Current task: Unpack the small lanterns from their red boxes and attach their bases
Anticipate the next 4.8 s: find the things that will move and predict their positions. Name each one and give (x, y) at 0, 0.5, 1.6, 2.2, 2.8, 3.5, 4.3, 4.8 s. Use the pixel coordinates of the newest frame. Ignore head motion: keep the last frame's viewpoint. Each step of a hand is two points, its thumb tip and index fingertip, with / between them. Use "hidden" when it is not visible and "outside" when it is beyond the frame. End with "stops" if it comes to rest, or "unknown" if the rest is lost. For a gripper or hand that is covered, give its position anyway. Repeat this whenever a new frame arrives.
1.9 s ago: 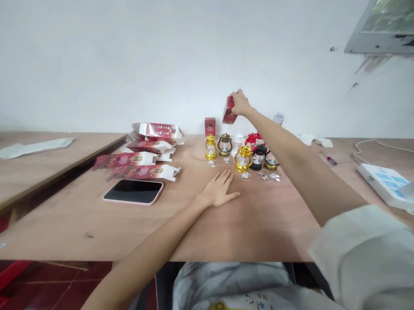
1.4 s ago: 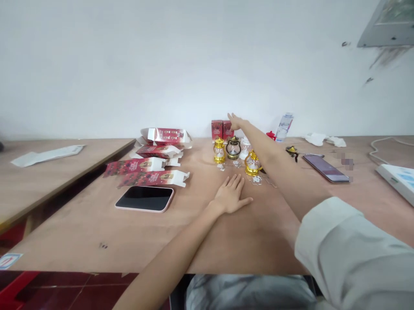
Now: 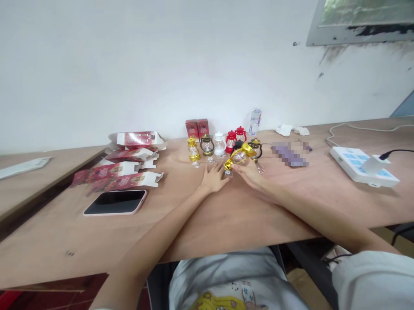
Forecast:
round gold lantern: (239, 158) (238, 164) (231, 162) (198, 163) (195, 162) (205, 172) stops
small white base cover: (228, 172) (217, 179) (203, 175) stops
left hand: (231, 177)/(227, 165) (220, 181)/(218, 177) (195, 165)/(197, 167) (208, 174)/(200, 164) (204, 169)/(196, 160) (210, 181)/(202, 167) (212, 180)/(204, 167) (209, 179)/(201, 166)
right hand: (232, 166)/(236, 156) (229, 175)/(235, 162) (220, 171)/(230, 157) (223, 174)/(218, 167) (224, 180)/(221, 182) (219, 178)/(218, 177) (226, 170)/(224, 170) (227, 178)/(224, 177)

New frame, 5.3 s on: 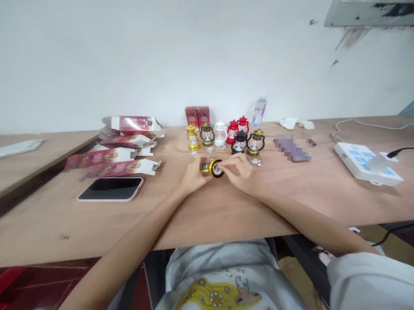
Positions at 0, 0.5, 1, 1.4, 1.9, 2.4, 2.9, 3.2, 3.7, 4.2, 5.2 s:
round gold lantern: (212, 167) (211, 166) (201, 157) (204, 159) (208, 164) (211, 169) (210, 170) (195, 154) (188, 153) (199, 159) (205, 165)
small white base cover: (201, 165) (201, 165) (201, 165) (201, 165) (201, 165) (201, 165) (201, 165) (201, 165) (205, 169) (210, 174) (208, 166)
left hand: (215, 176)/(209, 160) (215, 174)/(208, 160) (204, 167)/(197, 154) (206, 169)/(200, 156) (212, 173)/(205, 160) (212, 175)/(209, 161) (211, 174)/(209, 159) (203, 162)/(192, 149) (196, 158)/(187, 149) (203, 165)/(198, 153) (210, 168)/(206, 155)
right hand: (223, 166)/(221, 167) (224, 162)/(224, 163) (228, 172)/(225, 169) (229, 172)/(224, 170) (224, 162)/(226, 154) (218, 167)/(222, 156) (215, 170)/(220, 160) (218, 165)/(215, 160) (202, 168)/(200, 169) (215, 175)/(207, 174) (217, 174)/(207, 172)

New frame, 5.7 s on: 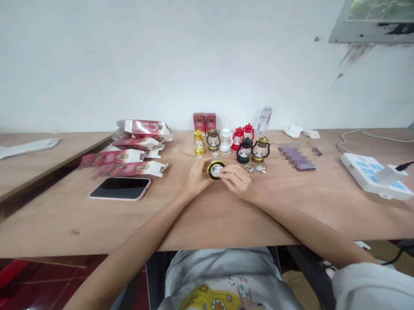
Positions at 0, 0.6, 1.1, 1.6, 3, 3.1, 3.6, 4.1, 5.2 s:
round gold lantern: (213, 170) (213, 170) (215, 167) (215, 168) (208, 162) (209, 163) (210, 163) (210, 163) (215, 168)
small white base cover: (217, 171) (216, 170) (219, 167) (220, 169) (212, 162) (214, 163) (213, 162) (214, 163) (219, 169)
left hand: (218, 175)/(214, 161) (218, 175)/(214, 162) (217, 174)/(213, 161) (215, 173)/(211, 161) (206, 170)/(203, 158) (206, 170)/(204, 158) (207, 170)/(204, 158) (207, 171)/(205, 158) (212, 173)/(210, 161)
right hand: (223, 178)/(217, 178) (222, 177)/(216, 178) (221, 171)/(224, 163) (219, 173)/(222, 161) (244, 175)/(235, 173) (245, 176)/(234, 175) (242, 175)/(234, 176) (239, 175)/(232, 176) (224, 167)/(223, 167)

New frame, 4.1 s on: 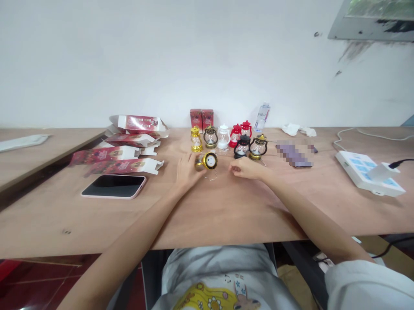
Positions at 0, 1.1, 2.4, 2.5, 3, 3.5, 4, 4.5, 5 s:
round gold lantern: (206, 161) (211, 165) (214, 167) (214, 167) (213, 163) (234, 153) (236, 151) (231, 154) (227, 156)
thin wire lantern handle: (212, 177) hidden hidden hidden hidden hidden (215, 175) (204, 164) (203, 155)
small white base cover: (211, 161) (216, 166) (221, 166) (221, 166) hidden hidden hidden hidden hidden
left hand: (204, 168)/(202, 156) (209, 171)/(207, 159) (214, 174)/(211, 160) (214, 174)/(211, 160) (209, 170)/(208, 155) (217, 174)/(212, 172) (214, 177)/(213, 180) (202, 153)/(200, 158) (196, 149)/(196, 151)
right hand: (236, 172)/(229, 173) (221, 164)/(219, 165) (224, 162)/(223, 165) (223, 162)/(223, 164) (218, 171)/(219, 156) (244, 149)/(237, 154) (244, 152)/(235, 154) (241, 151)/(235, 157) (237, 153)/(232, 159)

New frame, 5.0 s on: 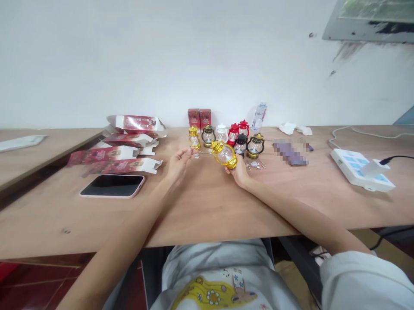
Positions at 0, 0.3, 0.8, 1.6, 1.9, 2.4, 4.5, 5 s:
round gold lantern: (224, 155) (224, 155) (223, 156) (218, 160) (217, 160) (217, 161) (210, 159) (209, 164)
thin wire lantern handle: (201, 154) (204, 154) (200, 155) (200, 153) (200, 153) (201, 155) (210, 158) (212, 166)
right hand: (234, 152)/(230, 158) (235, 151)/(230, 157) (234, 151)/(229, 158) (228, 155)/(224, 163) (227, 154)/(223, 163) (225, 155)/(222, 163) (213, 170)/(219, 163) (210, 175)/(215, 164)

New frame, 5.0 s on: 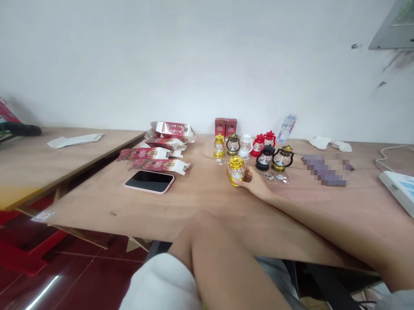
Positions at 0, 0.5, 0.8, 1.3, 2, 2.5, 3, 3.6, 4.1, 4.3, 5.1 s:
round gold lantern: (237, 171) (241, 172) (242, 170) (257, 165) stops
red carton with white flaps: (160, 165) (160, 165) (163, 164) (205, 152) (220, 165) (221, 165) (220, 168) (221, 176) stops
thin wire lantern handle: (237, 172) (240, 173) (239, 172) (249, 168) hidden hidden hidden hidden hidden hidden hidden
right hand: (234, 181)/(239, 171) (234, 184)/(240, 169) (235, 183)/(240, 167) (242, 187)/(251, 173) (241, 186)/(239, 185) (248, 180)/(244, 179) (244, 181)/(242, 173) (245, 181)/(241, 174) (246, 181)/(244, 171) (249, 181)/(243, 173) (241, 187)/(243, 182)

